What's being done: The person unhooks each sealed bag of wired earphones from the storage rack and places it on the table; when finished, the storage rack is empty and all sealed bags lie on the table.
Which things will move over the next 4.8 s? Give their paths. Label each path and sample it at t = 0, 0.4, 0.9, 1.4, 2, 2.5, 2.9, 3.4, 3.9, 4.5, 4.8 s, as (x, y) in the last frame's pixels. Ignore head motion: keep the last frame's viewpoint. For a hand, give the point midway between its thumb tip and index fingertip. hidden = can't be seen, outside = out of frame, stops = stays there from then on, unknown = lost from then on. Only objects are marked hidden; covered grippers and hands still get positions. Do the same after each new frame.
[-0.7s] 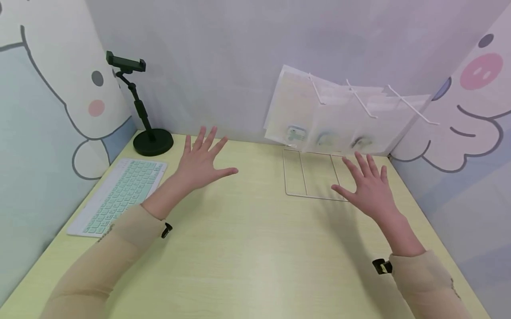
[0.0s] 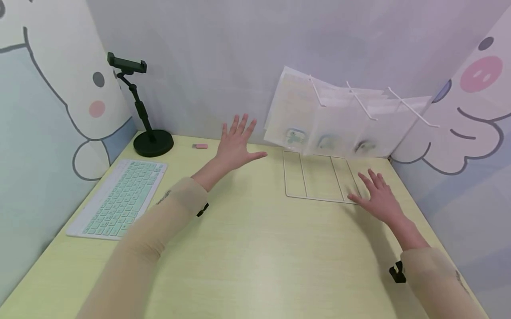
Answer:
sealed bag of blue earphones: (295, 115) (295, 115) (295, 115) (295, 115) (293, 117) (292, 117) (289, 117) (288, 119) (288, 125) stops
left hand: (261, 135) (273, 130) (279, 122) (277, 125) (274, 127) (272, 124) (270, 123) (267, 124) (267, 127) (263, 138) (261, 135)
right hand: (359, 186) (360, 196) stops

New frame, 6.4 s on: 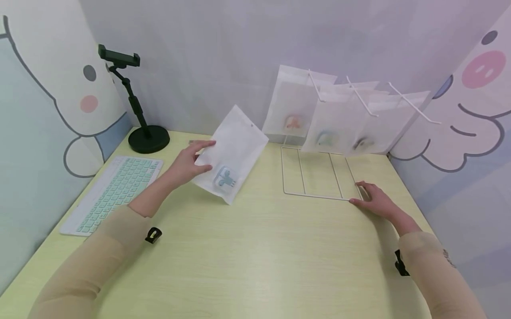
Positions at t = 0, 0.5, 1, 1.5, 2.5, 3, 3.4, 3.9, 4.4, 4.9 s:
sealed bag of blue earphones: (232, 154) (228, 161) (227, 167) (225, 164) (234, 162) stops
left hand: (212, 154) (209, 162) (208, 169) (207, 168) (220, 149) (251, 128) (268, 122) (274, 125) (273, 127) (272, 123)

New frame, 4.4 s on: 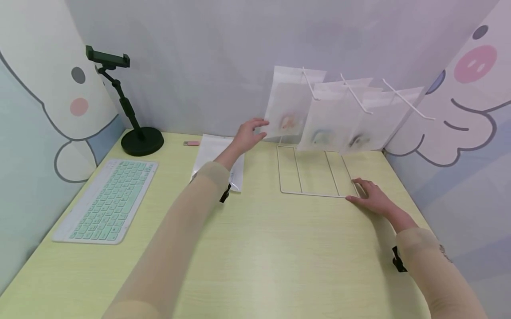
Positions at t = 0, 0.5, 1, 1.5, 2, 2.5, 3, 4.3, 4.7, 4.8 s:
sealed bag of pink earphones: (291, 102) (287, 102) (286, 105) (281, 104) (278, 104) (279, 105) (277, 106) (277, 120) stops
left hand: (268, 127) (266, 123) (262, 114) (257, 115) (252, 113) (249, 112) (244, 112) (238, 126) stops

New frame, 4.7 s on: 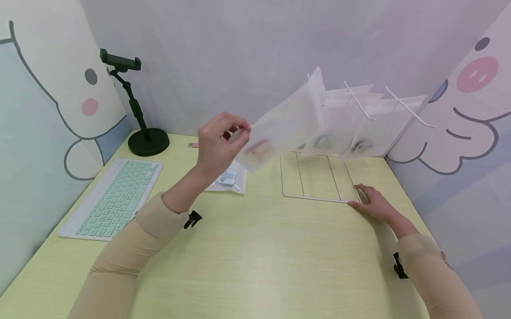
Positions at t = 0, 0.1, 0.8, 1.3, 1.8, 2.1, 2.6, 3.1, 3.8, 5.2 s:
sealed bag of pink earphones: (283, 123) (283, 124) (277, 138) (249, 163) (240, 173) (228, 191) (213, 213) (203, 230) (201, 237) (221, 248)
left hand: (246, 127) (247, 128) (240, 141) (219, 154) (207, 174) (200, 188) (186, 207) (181, 221) (182, 239) (239, 176)

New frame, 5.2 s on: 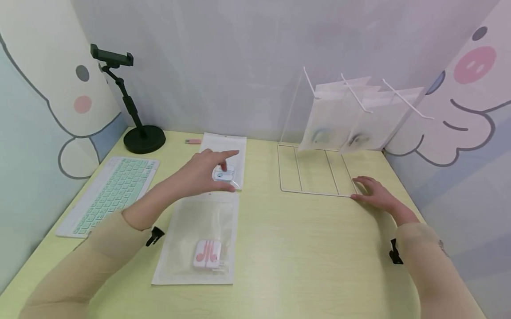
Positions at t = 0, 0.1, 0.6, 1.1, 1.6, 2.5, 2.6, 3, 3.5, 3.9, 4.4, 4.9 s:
left hand: (235, 173) (245, 165) (282, 144) (299, 128) (308, 134) (307, 141) (307, 140) (306, 142) (300, 138) (296, 133) (294, 129) (287, 126)

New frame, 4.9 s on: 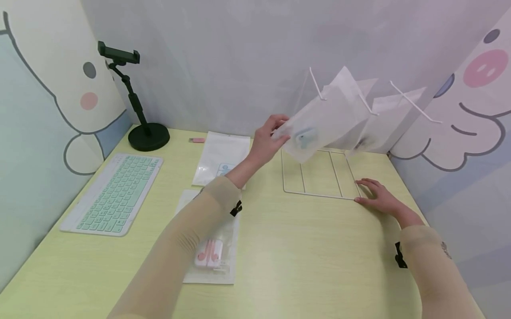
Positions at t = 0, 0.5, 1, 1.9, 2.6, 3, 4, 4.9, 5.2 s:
sealed bag of green earphones: (325, 117) (323, 117) (326, 118) (329, 124) (330, 127) (331, 125) (333, 128) (321, 139) (314, 147)
left hand: (291, 126) (288, 126) (290, 127) (294, 138) (292, 138) (291, 134) (292, 138) (281, 143) (275, 147)

